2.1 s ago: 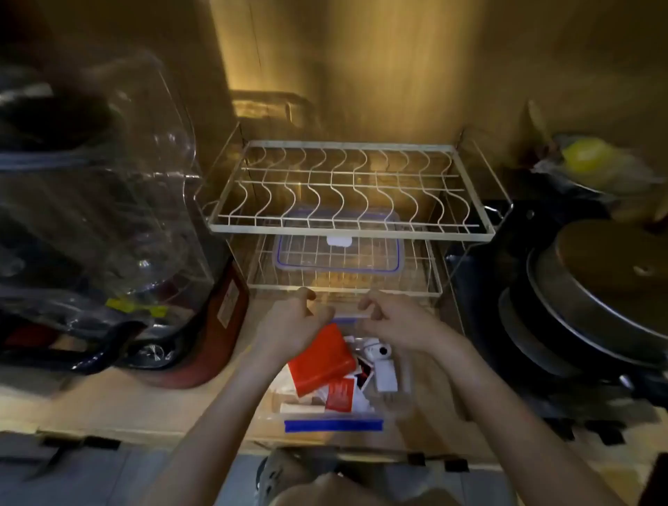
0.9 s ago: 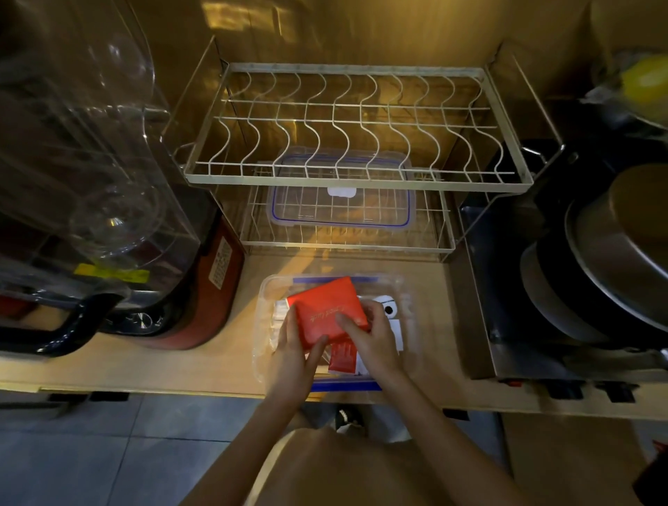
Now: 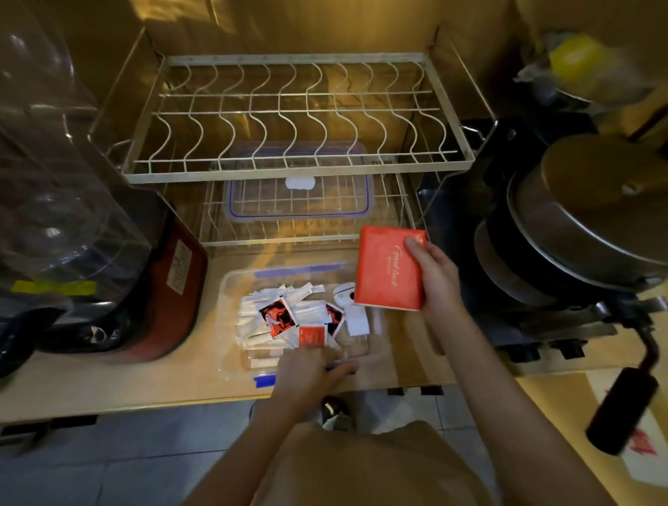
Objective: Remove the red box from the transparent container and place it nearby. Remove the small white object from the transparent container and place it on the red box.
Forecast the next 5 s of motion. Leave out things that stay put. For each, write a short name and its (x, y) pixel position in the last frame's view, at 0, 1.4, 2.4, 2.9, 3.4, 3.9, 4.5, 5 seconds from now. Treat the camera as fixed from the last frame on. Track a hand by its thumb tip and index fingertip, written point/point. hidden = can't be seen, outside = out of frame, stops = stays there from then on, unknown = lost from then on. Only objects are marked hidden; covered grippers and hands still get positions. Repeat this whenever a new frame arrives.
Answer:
red box: (390, 268) (375, 281) (377, 292) stops
white charger block: (357, 320) (357, 320) (372, 281) (379, 263) (384, 269) (390, 271) stops
white earbud case with black dot: (347, 294) (347, 294) (347, 294) (347, 294) (347, 294) (347, 294) (340, 292) (398, 291)
transparent container with blue clips: (301, 321) (286, 314) (290, 322) stops
left hand: (357, 361)/(338, 358) (345, 354)/(321, 360) (288, 342)/(280, 319) (285, 342)/(282, 326) (285, 343)/(282, 326) (299, 338)/(298, 330) (299, 335)/(297, 326) (299, 334)/(297, 324)
right hand: (404, 242)/(409, 240) (367, 280)/(387, 257) (332, 327)/(350, 299) (372, 271)/(395, 246) (389, 277)/(386, 253) (328, 306)/(322, 272) (333, 321)/(331, 282) (389, 299)/(401, 274)

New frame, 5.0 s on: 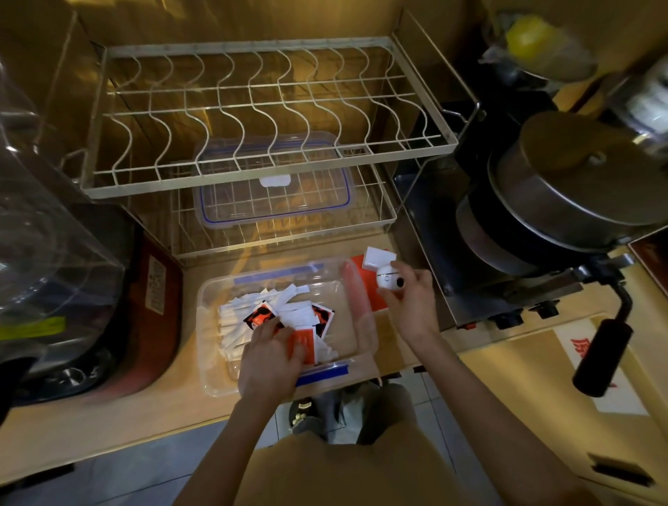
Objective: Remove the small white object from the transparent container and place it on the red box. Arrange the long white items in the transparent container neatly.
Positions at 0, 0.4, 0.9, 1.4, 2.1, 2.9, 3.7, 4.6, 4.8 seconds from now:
black and red sachet: (260, 317) (260, 317) (270, 320) (268, 320) (276, 316) (295, 314) (282, 336) stops
orange-red sachet: (304, 345) (304, 345) (304, 345) (303, 338) (283, 332) (281, 335) hidden hidden hidden
left hand: (298, 337)/(293, 327) (289, 332)/(296, 330) (276, 327)/(255, 304) (271, 327)/(256, 298) (281, 327)/(278, 320) (275, 324)/(280, 315) (275, 309)/(291, 318) (278, 326)/(277, 320) (278, 327)/(278, 323)
right hand: (384, 289)/(392, 261) (380, 299)/(394, 273) (299, 345)/(307, 326) (301, 339)/(303, 329) (290, 317)/(294, 319) (295, 333)/(294, 300) (305, 329)/(269, 309) (316, 325)/(320, 304) (314, 326)/(321, 305)

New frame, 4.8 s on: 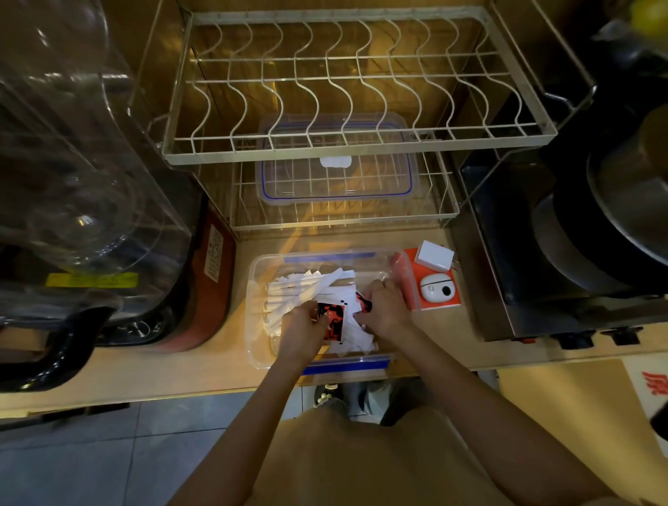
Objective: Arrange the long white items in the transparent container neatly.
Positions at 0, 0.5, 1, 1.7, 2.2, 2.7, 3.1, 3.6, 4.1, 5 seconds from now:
bunch of long white paper sticks: (308, 292) (308, 292) (308, 292) (308, 292) (308, 292) (308, 292) (308, 292) (308, 292) (321, 306) (304, 323)
black and red sachet: (331, 320) (332, 314) (345, 311) hidden hidden hidden hidden hidden hidden hidden
black and red sachet: (363, 305) (353, 284) (349, 307) (394, 312) (388, 324) (383, 337) (385, 337) (383, 334) (385, 323) (385, 323)
left hand: (323, 310)/(323, 305) (323, 308)/(322, 298) (337, 303)/(342, 295) (386, 306)/(383, 312) (379, 311)/(378, 313) (377, 333)/(375, 315) (365, 332)/(361, 338) (347, 338)/(345, 335) (303, 329)/(306, 297) (300, 334)/(313, 280)
right hand: (357, 313)/(365, 293) (361, 275)/(361, 275) (352, 303)/(353, 297) (415, 301)/(416, 300) (385, 313)/(374, 296) (370, 321)/(365, 312) (366, 323)/(364, 320) (373, 309)/(368, 309) (346, 297)/(335, 268) (307, 337)/(311, 296)

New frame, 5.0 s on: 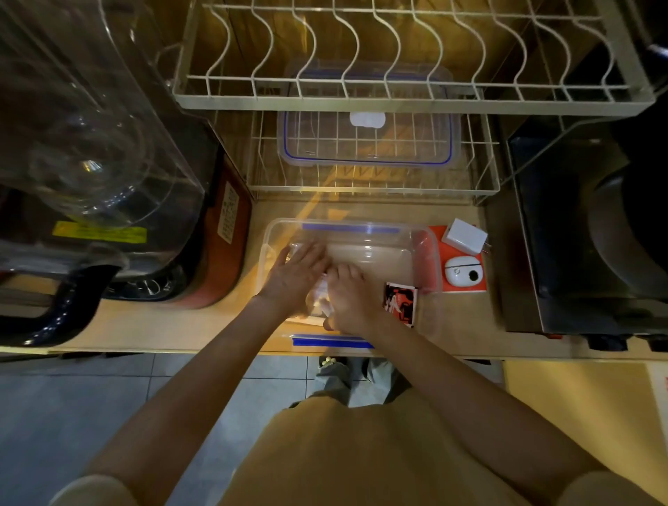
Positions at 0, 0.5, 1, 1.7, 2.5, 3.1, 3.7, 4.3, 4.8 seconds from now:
bunch of long white paper sticks: (318, 296) (332, 304) (353, 304) (345, 277) (344, 273) (348, 282) (353, 280) (340, 287) (366, 283)
left hand: (312, 304)/(330, 250) (308, 302)/(328, 273) (323, 295)/(332, 284) (361, 286)/(361, 281) (352, 293)/(353, 279) (359, 305)/(363, 281) (350, 306)/(354, 276) (362, 328)/(362, 293) (364, 308)/(367, 277)
right hand: (319, 308)/(326, 267) (335, 325)/(332, 282) (385, 248)/(376, 246) (316, 289)/(327, 261) (321, 303)/(329, 258) (323, 289)/(321, 255) (325, 283)/(327, 266) (314, 292)/(314, 280) (339, 287)/(343, 281)

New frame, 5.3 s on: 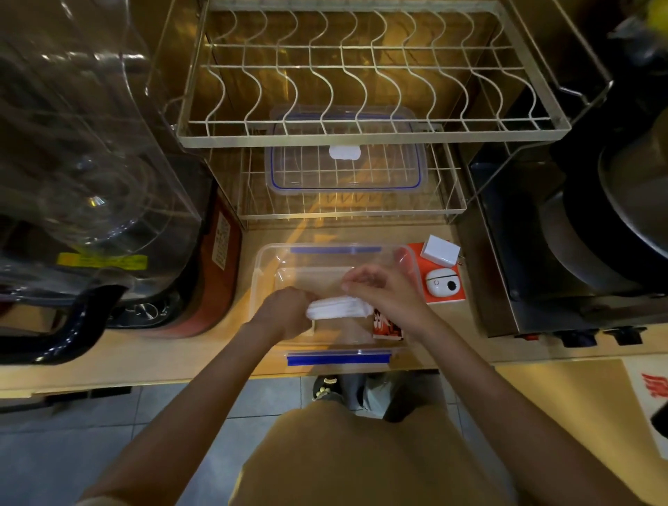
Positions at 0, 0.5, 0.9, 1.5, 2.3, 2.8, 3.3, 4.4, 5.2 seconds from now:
bunch of long white paper sticks: (334, 308) (321, 321) (318, 326) (321, 333) (325, 332) (324, 323) (333, 324) (334, 328) (317, 326)
left hand: (310, 319)/(320, 303) (318, 334)/(321, 314) (311, 322)/(314, 319) (314, 319)/(310, 328) (318, 322)/(313, 319) (320, 324)/(312, 312) (322, 325)/(313, 300) (321, 325)/(320, 308) (321, 324)/(311, 307)
right hand: (343, 288)/(341, 279) (328, 328)/(324, 317) (315, 343)/(315, 329) (328, 322)/(329, 332) (331, 336)/(322, 323) (333, 339)/(325, 302) (363, 308)/(362, 316) (351, 280)/(354, 305) (324, 315)/(315, 304)

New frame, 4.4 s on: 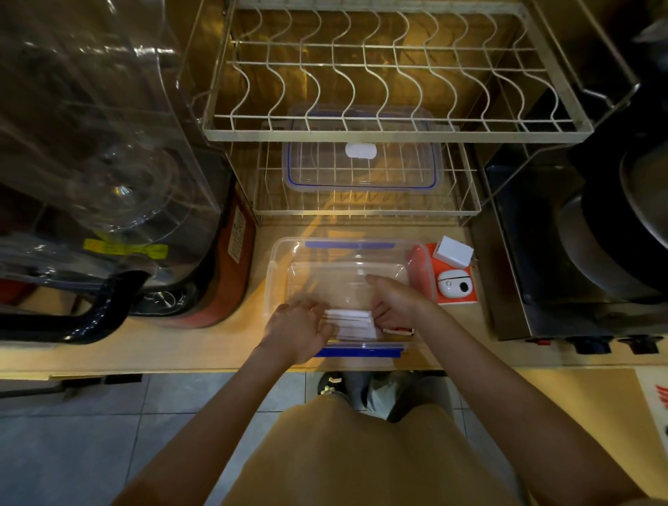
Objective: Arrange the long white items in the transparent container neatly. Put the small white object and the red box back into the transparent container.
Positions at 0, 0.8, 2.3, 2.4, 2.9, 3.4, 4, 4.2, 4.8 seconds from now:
white charger block: (454, 251) (454, 251) (454, 251) (454, 251) (458, 251) (457, 255) (439, 236) (397, 254) (364, 280)
white earbud case with black dot: (455, 284) (455, 284) (455, 284) (455, 284) (455, 284) (454, 290) (465, 263) (447, 253) (382, 272)
bunch of long white paper sticks: (347, 323) (331, 321) (348, 310) stops
left hand: (333, 321)/(331, 304) (332, 320)/(323, 303) (330, 324)/(331, 298) (335, 320)/(339, 296) (460, 260)/(460, 232) (473, 262)/(444, 242) (460, 249)/(438, 216) (410, 276)/(392, 228) (374, 296)/(365, 260)
right hand: (364, 278)/(365, 303) (335, 312)/(326, 301) (399, 310)/(386, 292) (422, 296)/(416, 280) (456, 285)/(480, 268) (443, 288)/(467, 271) (458, 257)/(480, 249) (439, 253)/(459, 242) (385, 276)/(403, 256)

